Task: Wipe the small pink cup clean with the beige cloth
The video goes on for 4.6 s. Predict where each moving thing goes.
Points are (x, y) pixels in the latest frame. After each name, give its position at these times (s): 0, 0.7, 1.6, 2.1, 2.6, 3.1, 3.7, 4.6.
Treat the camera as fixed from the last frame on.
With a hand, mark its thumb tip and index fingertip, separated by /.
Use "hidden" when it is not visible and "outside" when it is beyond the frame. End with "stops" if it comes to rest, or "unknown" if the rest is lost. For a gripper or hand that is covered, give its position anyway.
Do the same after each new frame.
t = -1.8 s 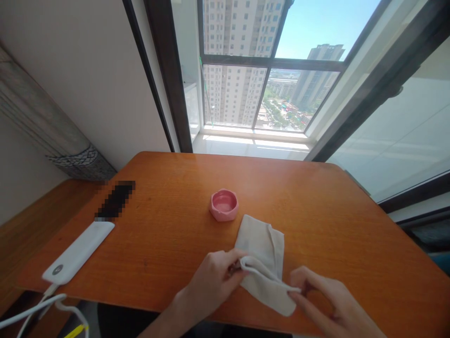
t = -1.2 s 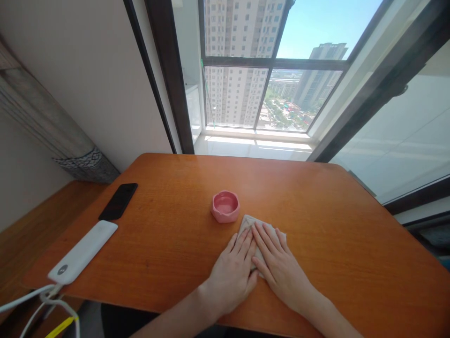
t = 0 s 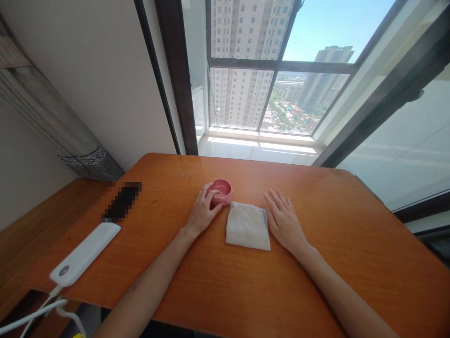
small pink cup: (221, 192) (182, 176) (163, 178) (163, 178) (163, 178) (163, 178) (163, 178) (167, 174)
beige cloth: (248, 226) (248, 226) (248, 226) (215, 190) (165, 202) (163, 207) stops
left hand: (222, 203)/(221, 194) (187, 184)/(185, 182) (218, 200)/(221, 196) (206, 193)/(201, 190) (179, 212)/(175, 202) (204, 204)/(207, 195) (195, 200)/(201, 198) (165, 180)/(166, 181)

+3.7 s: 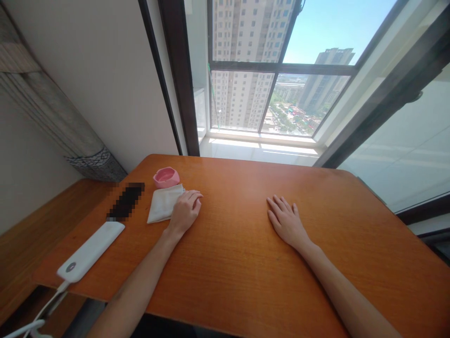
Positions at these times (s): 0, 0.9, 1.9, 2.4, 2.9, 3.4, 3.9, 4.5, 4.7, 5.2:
small pink cup: (166, 177) (169, 174) (238, 207) (238, 207) (238, 207) (238, 207) (238, 207) (236, 207) (232, 206) (225, 208)
beige cloth: (165, 204) (165, 204) (165, 204) (165, 204) (197, 190) (255, 228) (258, 219) (257, 196) (257, 201) (260, 196)
left hand: (197, 199)/(203, 197) (168, 180)/(169, 181) (230, 217)/(232, 216) (193, 194)/(187, 192) (193, 190)/(192, 189) (235, 212)/(242, 208) (226, 204)/(228, 204) (241, 224)/(231, 195) (234, 219)/(227, 193) (211, 198)/(232, 201)

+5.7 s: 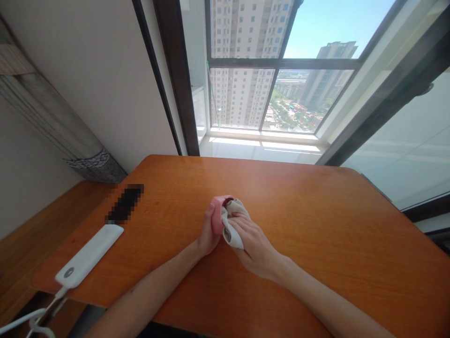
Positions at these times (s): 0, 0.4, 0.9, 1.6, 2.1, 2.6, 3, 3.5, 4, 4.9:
small pink cup: (219, 214) (225, 217) (222, 218) (218, 219) (221, 219) (222, 216) (236, 215) (224, 219) (236, 220) (224, 228)
beige cloth: (233, 223) (247, 227) (239, 239) (252, 214) (241, 227) (229, 229) (253, 223) (230, 241) (256, 228) (240, 231)
left hand: (212, 203)/(233, 203) (230, 233)/(219, 194) (220, 216)/(228, 199) (214, 198)/(235, 211) (217, 199)/(235, 208) (215, 198)/(238, 211) (234, 237)/(228, 197) (218, 209)/(231, 201) (236, 242)/(229, 199) (210, 202)/(228, 196)
right hand: (229, 240)/(217, 230) (244, 210)/(233, 217) (236, 234)/(235, 247) (256, 205)/(246, 204) (246, 217)/(244, 223) (225, 243)/(219, 223) (237, 215)/(245, 222) (247, 251)/(225, 245) (237, 213)/(239, 222) (229, 247)/(235, 246)

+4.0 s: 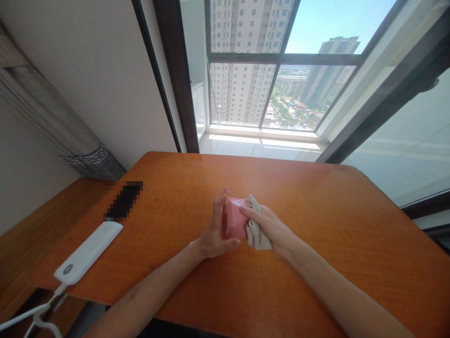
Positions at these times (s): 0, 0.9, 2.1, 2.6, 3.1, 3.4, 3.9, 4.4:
small pink cup: (236, 218) (223, 225) (239, 210) (227, 220) (235, 216) (226, 222) (224, 223) (230, 228)
beige cloth: (257, 225) (240, 228) (257, 219) (239, 231) (254, 225) (246, 226) (238, 233) (250, 232)
left hand: (236, 239)/(229, 197) (209, 200)/(228, 193) (226, 222)/(231, 194) (224, 211)/(230, 200) (233, 235)/(230, 196) (228, 229)/(226, 200) (214, 202)/(230, 194) (236, 258)/(226, 211)
right hand: (237, 210)/(239, 219) (229, 244)/(235, 244) (239, 214)/(242, 217) (229, 249)/(236, 242) (236, 219)/(241, 223) (229, 244)/(235, 235) (230, 246)/(236, 246) (235, 236)/(232, 229)

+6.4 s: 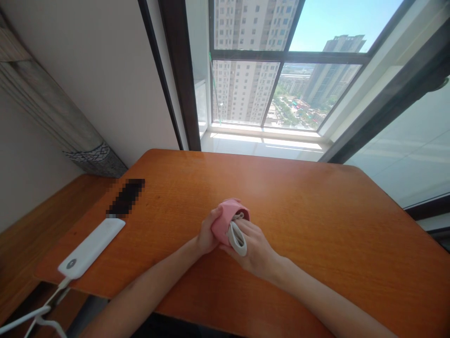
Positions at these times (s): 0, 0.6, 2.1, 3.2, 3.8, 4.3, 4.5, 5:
small pink cup: (227, 221) (235, 222) (236, 215) (242, 230) (230, 224) (233, 224) (230, 228) (245, 231)
beige cloth: (238, 236) (253, 222) (257, 213) (256, 217) (242, 235) (255, 224) (239, 241) (256, 215)
left hand: (221, 206)/(237, 203) (241, 238)/(235, 209) (221, 212)/(229, 191) (247, 261)/(246, 216) (224, 202)/(241, 202) (236, 236)/(234, 204) (228, 208)/(246, 211) (250, 259)/(248, 217)
right hand: (223, 244)/(227, 245) (249, 209)/(237, 218) (234, 225)/(237, 225) (246, 208)/(235, 210) (226, 247)/(233, 246) (228, 243)/(235, 233) (221, 263)/(232, 253) (246, 208)/(235, 213)

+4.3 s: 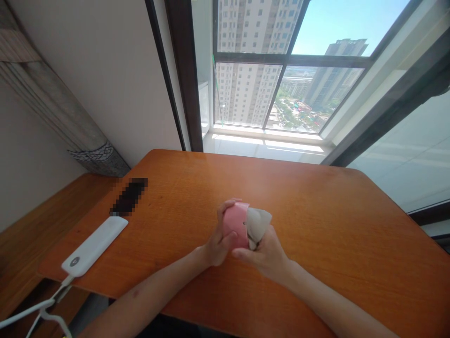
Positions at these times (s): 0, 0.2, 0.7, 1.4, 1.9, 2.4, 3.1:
small pink cup: (236, 224) (232, 228) (247, 232) (245, 220) (233, 228) (243, 228) (230, 228)
beige cloth: (258, 225) (241, 242) (258, 216) (264, 210) (247, 237) (260, 213) (249, 237)
left hand: (238, 236)/(237, 205) (230, 209)/(248, 212) (252, 260)/(251, 218) (243, 240)/(239, 197) (230, 215)/(248, 212) (243, 261)/(239, 208) (228, 206)/(246, 208)
right hand: (231, 244)/(237, 233) (224, 263)/(234, 254) (249, 209)/(238, 213) (244, 214)/(240, 217) (229, 258)/(238, 249) (244, 214)/(240, 223) (259, 244)/(261, 256)

